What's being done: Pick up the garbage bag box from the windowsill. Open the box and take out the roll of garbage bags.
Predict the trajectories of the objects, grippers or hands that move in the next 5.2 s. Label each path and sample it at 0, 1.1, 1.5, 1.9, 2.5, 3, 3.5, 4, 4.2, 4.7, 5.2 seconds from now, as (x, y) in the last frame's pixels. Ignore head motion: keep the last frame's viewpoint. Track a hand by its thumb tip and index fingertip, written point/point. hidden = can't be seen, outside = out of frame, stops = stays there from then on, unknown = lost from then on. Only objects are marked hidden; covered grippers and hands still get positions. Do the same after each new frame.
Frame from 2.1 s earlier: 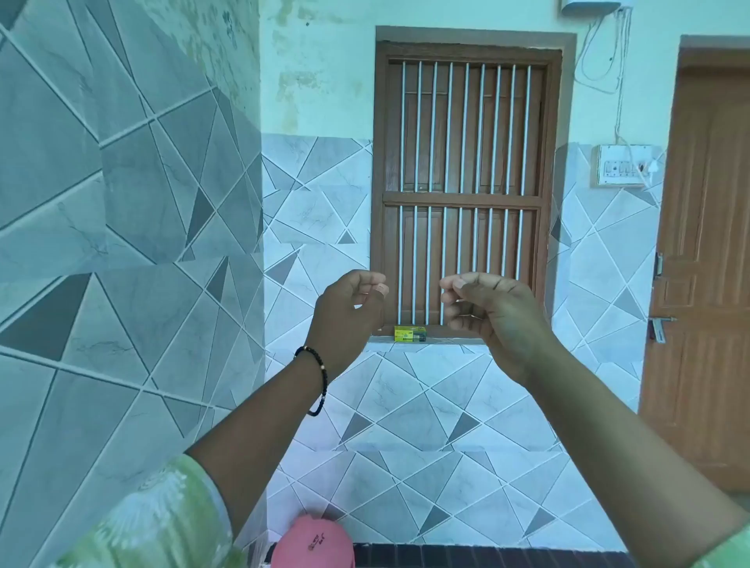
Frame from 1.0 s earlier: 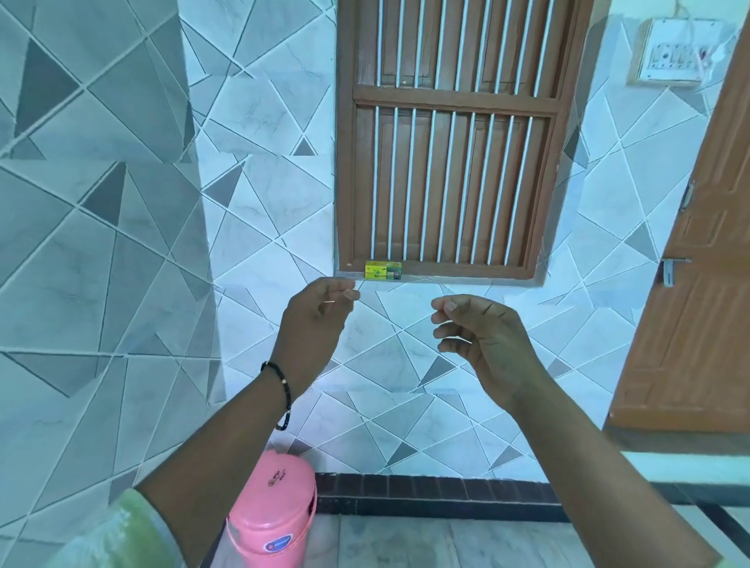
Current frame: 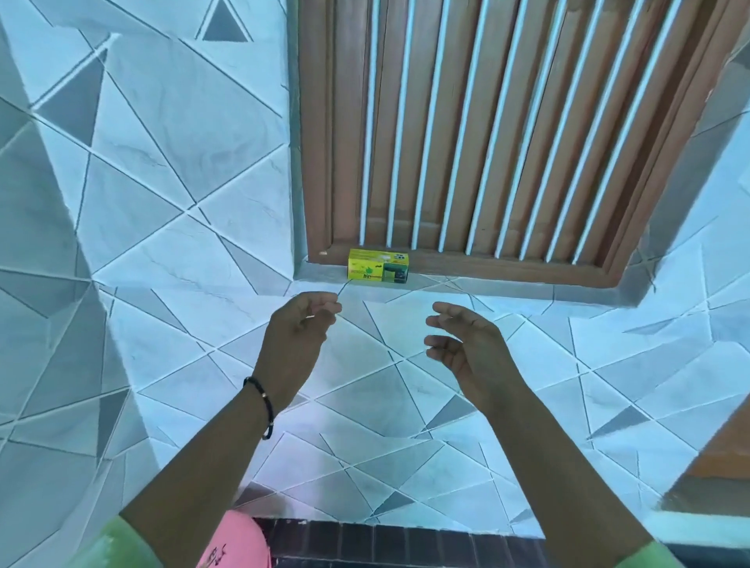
yellow garbage bag box: (377, 266) (378, 267) (343, 321) (318, 379) (346, 390) (345, 363) (340, 350) (355, 349) (371, 345) (383, 316) (352, 269)
black garbage bag roll: hidden hidden hidden hidden hidden hidden hidden hidden (412, 369) (428, 368) (438, 338)
left hand: (330, 309)/(342, 299) (361, 278)/(353, 268) (324, 315)/(316, 312) (296, 378)/(296, 364) (322, 386)/(313, 370) (318, 358)/(320, 348) (314, 344)/(313, 336) (331, 337)/(327, 325) (354, 329)/(347, 307) (372, 299)/(366, 273) (334, 256)/(322, 253)
right hand: (438, 320)/(430, 308) (404, 277)/(403, 273) (371, 335)/(380, 327) (358, 391)/(362, 389) (391, 399)/(381, 379) (415, 371)/(402, 351) (391, 372)/(381, 347) (406, 373)/(394, 378) (403, 388)/(395, 374) (430, 366)/(423, 365) (451, 351)/(452, 342)

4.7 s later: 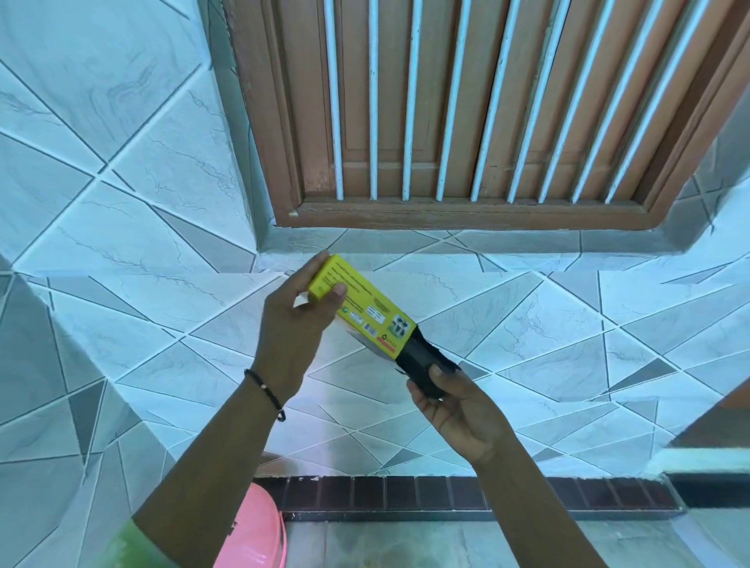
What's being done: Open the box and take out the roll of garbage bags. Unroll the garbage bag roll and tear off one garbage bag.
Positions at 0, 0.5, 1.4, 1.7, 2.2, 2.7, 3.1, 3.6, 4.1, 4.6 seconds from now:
yellow garbage bag box: (362, 307) (326, 236) (363, 224) stops
black garbage bag roll: (427, 364) (437, 322) (412, 312) (417, 329) (405, 343) (421, 374) (445, 375) (485, 392) (437, 383) (404, 390)
single black garbage bag: hidden hidden hidden hidden hidden (372, 363) (362, 360) (352, 377) (372, 410) (377, 424)
left hand: (346, 285)/(336, 249) (300, 222)/(286, 218) (376, 238)/(356, 205) (399, 251)/(386, 220) (394, 351)/(396, 334) (355, 344)/(355, 365) (310, 338)/(317, 358) (260, 357)/(271, 368) (334, 351)/(326, 341) (382, 368)/(380, 381)
right hand: (428, 369)/(421, 355) (455, 339)/(456, 326) (426, 323)/(429, 314) (437, 326)/(440, 317) (404, 352)/(400, 350) (410, 359)/(398, 356) (428, 363)/(416, 356) (462, 366)/(446, 367) (414, 351)/(403, 354) (381, 356)/(379, 368)

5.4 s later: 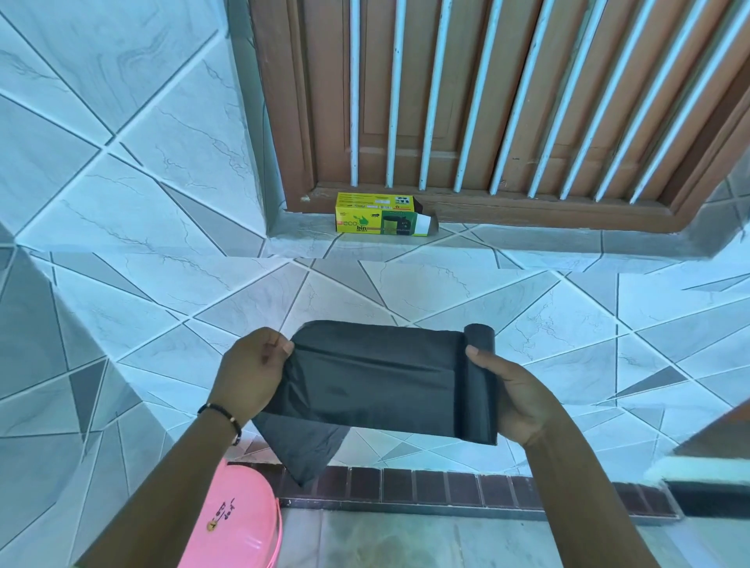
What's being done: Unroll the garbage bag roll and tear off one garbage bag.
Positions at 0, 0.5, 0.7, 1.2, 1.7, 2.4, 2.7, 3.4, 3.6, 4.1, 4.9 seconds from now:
black garbage bag roll: (478, 384) (410, 376) (431, 379) (476, 361) (457, 370) (444, 339) (445, 325) (439, 310) (438, 307) (436, 309) (442, 318)
single black garbage bag: (346, 381) (354, 429) (375, 404) (347, 396) (350, 454) (333, 428) (331, 434) (331, 409) (335, 414) (357, 422) (327, 394)
left hand: (287, 339)/(283, 352) (388, 325)/(392, 338) (378, 331)/(373, 349) (356, 325)/(349, 342) (366, 355)/(381, 356) (383, 369)/(371, 365) (374, 358)/(372, 360) (386, 341)/(383, 338) (393, 346)/(386, 344) (368, 338)/(370, 348) (371, 361)/(355, 357)
right hand: (460, 351)/(440, 353) (391, 341)/(375, 346) (414, 346)/(383, 350) (457, 358)/(426, 348) (425, 363)/(414, 359) (409, 333)/(404, 328) (408, 323)/(409, 313) (402, 303)/(402, 297) (401, 298)/(402, 295) (399, 303)/(405, 297) (404, 324)/(411, 308)

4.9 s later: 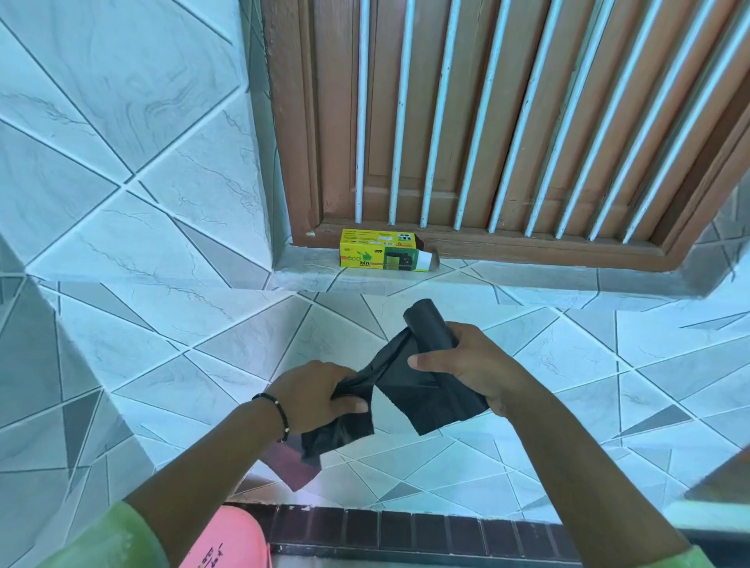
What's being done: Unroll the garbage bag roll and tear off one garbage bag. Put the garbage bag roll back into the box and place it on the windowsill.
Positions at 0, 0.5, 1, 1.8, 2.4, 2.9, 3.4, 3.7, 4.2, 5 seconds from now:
yellow garbage bag box: (381, 251) (381, 251) (381, 251) (381, 251) (381, 251) (393, 253) (379, 291) (365, 313) (345, 335) (338, 350)
black garbage bag roll: (444, 355) (446, 353) (455, 337) (427, 326) (447, 298) (481, 304) (488, 289) (459, 319) (430, 354) (422, 362)
single black garbage bag: (328, 431) (338, 431) (334, 417) (361, 428) (380, 355) (355, 345) (358, 364) (346, 387) (341, 414) (295, 440)
left hand: (374, 397)/(357, 393) (360, 380)/(337, 398) (363, 338)/(364, 378) (420, 357)/(421, 306) (421, 275)/(408, 260) (383, 263)/(371, 226) (376, 312)/(362, 272) (358, 333)/(344, 293) (339, 359)/(324, 318) (332, 375)/(329, 328)
right hand: (407, 361)/(414, 345) (410, 364)/(418, 347) (445, 302)/(421, 312) (416, 320)/(413, 316) (467, 296)/(469, 292) (496, 301)/(493, 303) (497, 301)/(509, 288) (465, 334)/(471, 320) (430, 382)/(420, 371) (422, 381)/(425, 368)

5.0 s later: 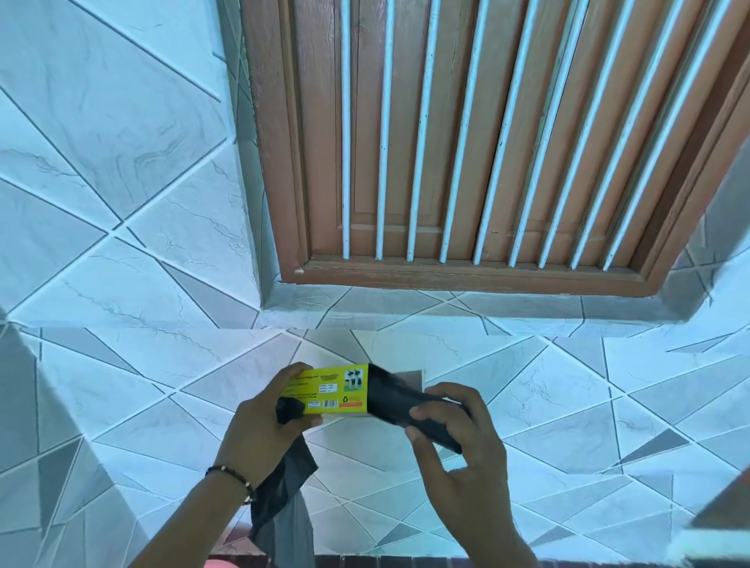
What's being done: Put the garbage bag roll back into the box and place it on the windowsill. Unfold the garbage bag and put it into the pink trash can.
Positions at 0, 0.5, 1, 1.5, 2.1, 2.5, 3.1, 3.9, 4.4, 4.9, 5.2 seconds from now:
yellow garbage bag box: (327, 391) (341, 389) (346, 391) (358, 392) (369, 409) (367, 411) (365, 371) (377, 287) stops
black garbage bag roll: (410, 405) (411, 391) (395, 387) hidden hidden hidden hidden hidden hidden hidden hidden
single black garbage bag: (284, 492) (295, 487) (300, 493) (303, 498) (305, 504) (309, 506) (302, 463) (338, 364) (352, 365) (373, 371) (386, 372)
left hand: (321, 418)/(317, 370) (330, 414)/(319, 366) (336, 416)/(323, 370) (343, 418)/(335, 365) (355, 425)/(348, 370) (353, 430)/(346, 376) (352, 387)/(336, 328) (363, 291)/(338, 270) (363, 291)/(331, 267) (360, 320)/(342, 308) (375, 398)/(362, 400)
right hand: (411, 425)/(413, 412) (423, 398)/(435, 384) (419, 412)/(442, 368) (420, 402)/(420, 363) (408, 408)/(429, 358) (422, 399)/(407, 378) (383, 399)/(404, 340) (393, 301)/(411, 290) (399, 304)/(417, 299) (368, 389)/(373, 385) (399, 366)/(400, 365)

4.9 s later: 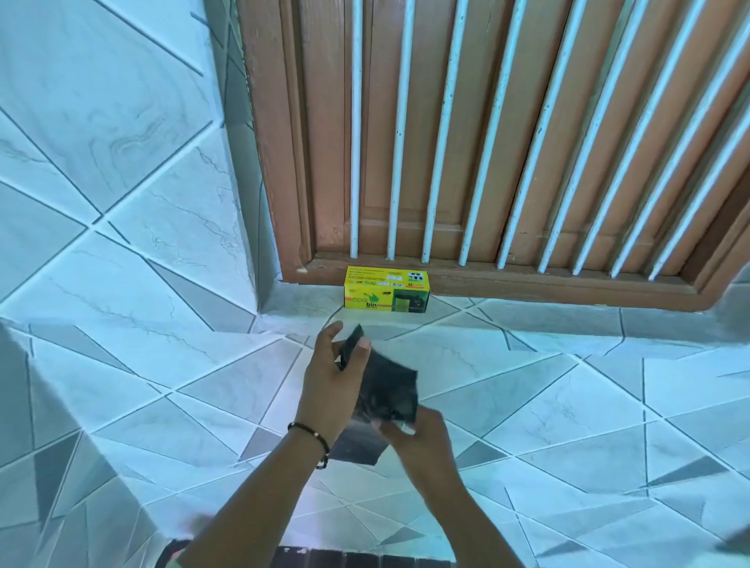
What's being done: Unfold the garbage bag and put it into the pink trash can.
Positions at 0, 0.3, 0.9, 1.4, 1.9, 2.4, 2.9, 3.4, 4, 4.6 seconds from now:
single black garbage bag: (377, 396) (391, 401) (393, 469) (396, 511) (397, 538) (391, 552) (377, 538) (400, 536) (400, 509) (376, 522)
left hand: (365, 337)/(345, 320) (379, 431)/(364, 428) (379, 437)/(375, 425) (372, 437)/(378, 442) (359, 444)/(371, 465) (378, 489)/(386, 481) (371, 471)/(376, 469) (375, 476)/(348, 439) (315, 456)/(328, 450) (359, 472)/(352, 489)
right hand: (372, 416)/(377, 412) (407, 398)/(409, 398) (408, 465)/(406, 447) (406, 475)/(403, 459) (411, 486)/(401, 474) (403, 478)/(399, 495) (410, 492)/(399, 490) (411, 469)/(401, 472) (423, 513)/(433, 533) (396, 497)/(402, 515)

